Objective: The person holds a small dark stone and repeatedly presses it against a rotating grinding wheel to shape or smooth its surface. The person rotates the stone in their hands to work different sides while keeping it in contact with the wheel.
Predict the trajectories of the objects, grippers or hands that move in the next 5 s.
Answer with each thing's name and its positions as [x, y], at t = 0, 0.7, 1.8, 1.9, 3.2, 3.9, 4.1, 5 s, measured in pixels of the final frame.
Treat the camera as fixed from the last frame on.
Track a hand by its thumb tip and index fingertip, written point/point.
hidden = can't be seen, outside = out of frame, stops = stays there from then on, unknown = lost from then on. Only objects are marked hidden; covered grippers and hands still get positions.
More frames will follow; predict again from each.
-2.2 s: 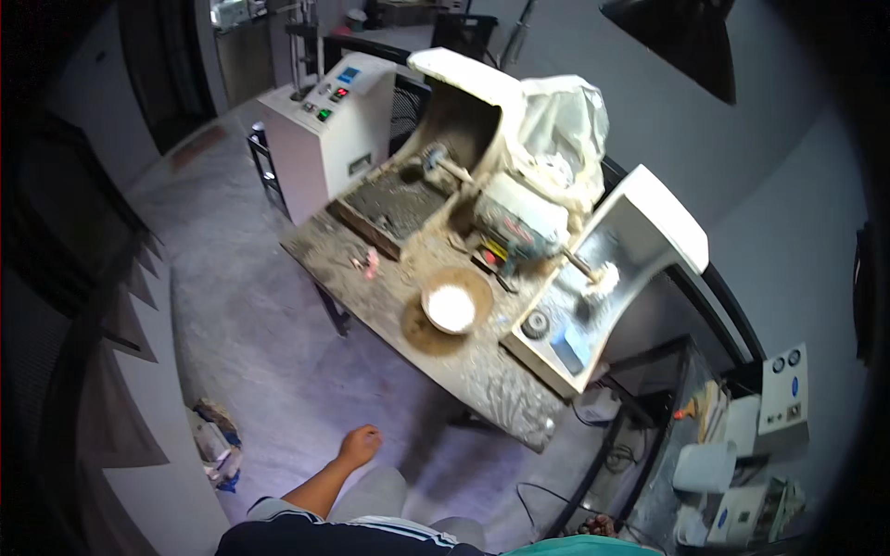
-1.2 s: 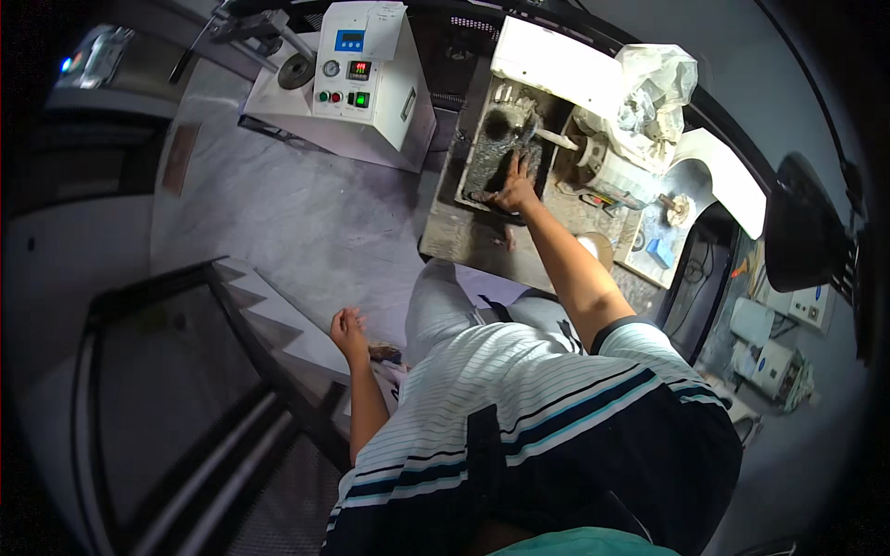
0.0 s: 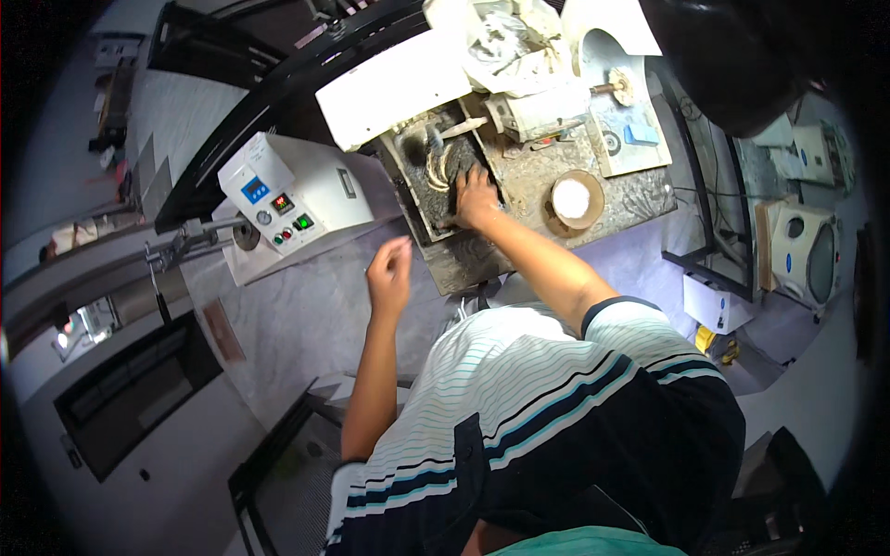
small pink denture piece: [497, 233] [497, 233] [497, 233] [497, 233] [442, 236] [445, 221] [450, 202] [454, 202]
left hand: [408, 249]/[406, 242] [531, 164]/[549, 139] [493, 250]/[486, 247] [498, 248]/[489, 245] [437, 243]/[446, 232] [438, 222]/[441, 226] [445, 200]/[448, 205] [449, 195]/[451, 198]
right hand: [450, 219]/[465, 172] [449, 191]/[456, 185] [483, 205]/[476, 195] [481, 199]/[476, 186] [471, 194]/[461, 169] [460, 196]/[461, 180] [462, 193]/[458, 195] [456, 189]/[454, 190]

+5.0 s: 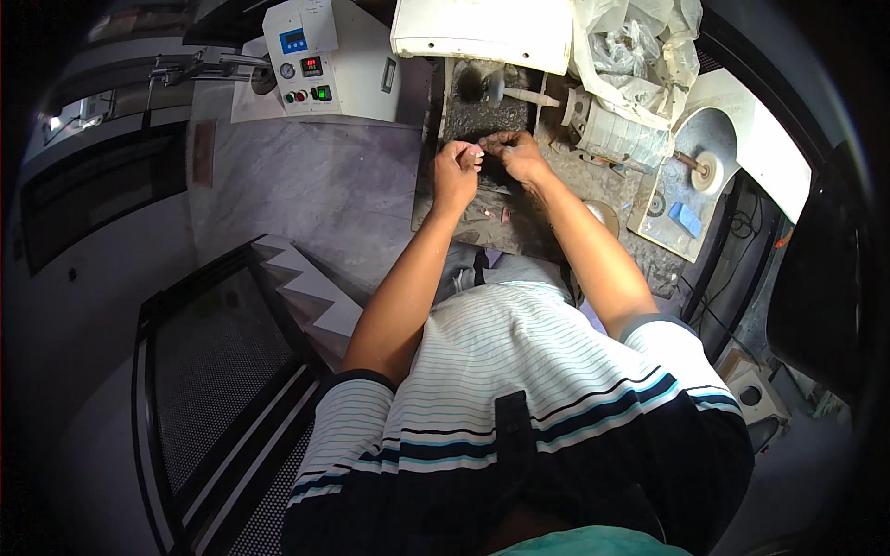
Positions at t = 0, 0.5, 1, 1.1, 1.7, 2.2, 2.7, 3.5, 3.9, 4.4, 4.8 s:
small pink denture piece: [474, 154] [450, 154] [495, 129] [497, 123] [481, 114] [484, 124] [498, 118] [497, 118] [498, 117] [480, 112] [480, 124]
left hand: [473, 145]/[474, 149] [449, 148]/[453, 148] [486, 126]/[493, 124] [489, 118]/[496, 118] [477, 108]/[485, 111] [472, 121]/[478, 121] [488, 106]/[492, 107] [490, 104]/[492, 104] [490, 107]/[494, 108] [470, 109]/[472, 108] [470, 121]/[472, 118]
right hand: [484, 144]/[481, 143] [492, 169]/[488, 159] [497, 141]/[505, 123] [505, 128]/[511, 120] [498, 139]/[510, 122] [501, 142]/[494, 135] [513, 125]/[514, 113] [514, 123]/[514, 117] [513, 124]/[512, 113] [500, 130]/[512, 112] [496, 154]/[490, 153]

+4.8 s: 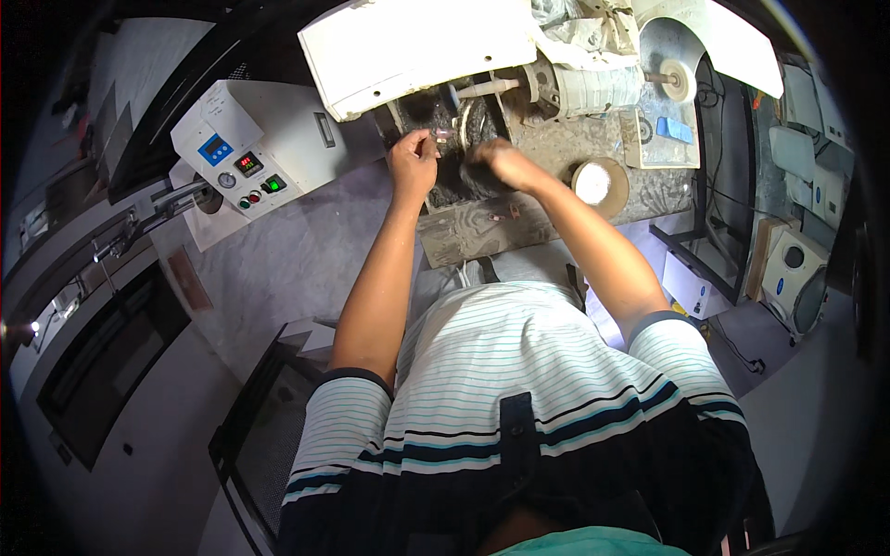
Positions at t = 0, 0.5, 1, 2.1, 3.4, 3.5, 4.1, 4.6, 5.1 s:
small pink denture piece: [441, 136] [455, 124] [456, 127] [437, 133] [459, 130] stops
left hand: [430, 139]/[430, 134] [441, 121]/[441, 118] [440, 118]/[439, 117] [428, 135]/[426, 134] [446, 120]/[446, 122] [447, 126]/[447, 126] [449, 126]/[448, 126] [446, 116]/[447, 120] [452, 128]/[450, 124]
right hand: [475, 160]/[467, 161] [471, 121]/[462, 108] [471, 123]/[459, 111] [467, 184]/[459, 162] [480, 130]/[469, 114] [483, 133]/[471, 116] [487, 132]/[474, 114] [481, 127]/[470, 113] [485, 135]/[472, 120]

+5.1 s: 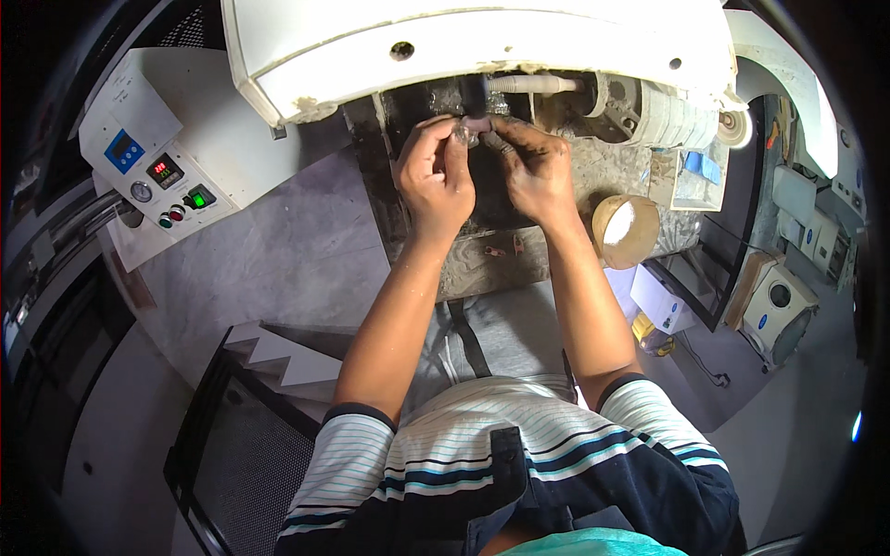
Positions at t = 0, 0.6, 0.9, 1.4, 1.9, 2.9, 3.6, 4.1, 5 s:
small pink denture piece: [473, 128] [473, 129] [468, 128] [440, 147] [463, 143] [427, 138] [481, 137] [478, 126] [478, 127]
left hand: [461, 131]/[459, 125] [456, 120]/[454, 122] [453, 121]/[453, 118] [418, 155]/[424, 148] [452, 153]/[451, 149] [411, 151]/[410, 150] [459, 139]/[459, 132] [456, 118]/[454, 116] [464, 130]/[464, 126]
right hand: [504, 146]/[489, 123] [506, 133]/[493, 110] [501, 135]/[490, 116] [475, 230]/[477, 192] [506, 170]/[490, 130] [442, 166]/[432, 129] [503, 150]/[501, 125] [499, 127]/[495, 113] [513, 137]/[502, 115]

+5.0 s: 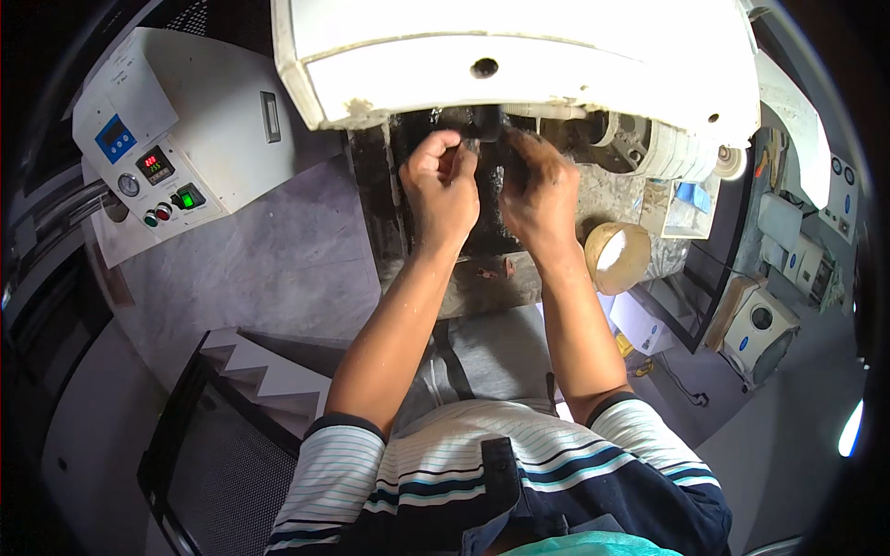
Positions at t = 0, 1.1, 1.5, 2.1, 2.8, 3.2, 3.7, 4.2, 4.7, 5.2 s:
small pink denture piece: [483, 146] [479, 148] [470, 151] [474, 149] [486, 147] [477, 148] [463, 145] [452, 164] [481, 148] [479, 143]
left hand: [468, 147]/[468, 143] [464, 138]/[461, 134] [458, 127]/[456, 123] [452, 132]/[452, 127] [463, 151]/[460, 144] [463, 138]/[465, 138] [441, 143]/[445, 141] [426, 172]/[429, 159] [453, 143]/[454, 140] [454, 121]/[457, 120]
right hand: [517, 158]/[508, 136] [508, 147]/[500, 148] [509, 143]/[497, 144] [508, 141]/[497, 133] [509, 160]/[507, 147] [507, 151]/[503, 148] [490, 168]/[488, 152] [504, 227]/[487, 216] [500, 171]/[495, 146] [494, 150]/[489, 133]

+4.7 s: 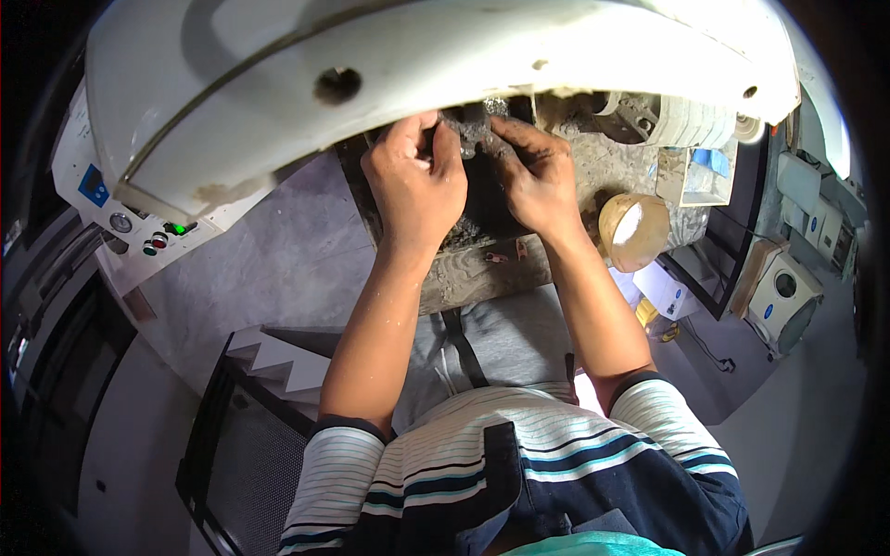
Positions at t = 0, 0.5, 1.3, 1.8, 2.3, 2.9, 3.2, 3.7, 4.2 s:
small pink denture piece: [471, 131] [468, 126] [430, 156] [440, 162] [453, 113] [398, 129] [398, 133] [435, 110] [433, 111]
left hand: [440, 129]/[440, 125] [438, 105]/[441, 104] [412, 159]/[408, 155] [419, 148]/[418, 142] [422, 103]/[424, 108] [407, 125]/[404, 117] [401, 125]/[397, 119] [422, 106]/[420, 97] [408, 94]/[411, 97]
right hand: [496, 152]/[488, 126] [486, 131]/[479, 113] [450, 129]/[460, 93] [489, 189]/[475, 143] [468, 115]/[459, 96] [426, 212]/[431, 176] [469, 166]/[445, 156] [469, 124]/[450, 94] [470, 122]/[449, 91]

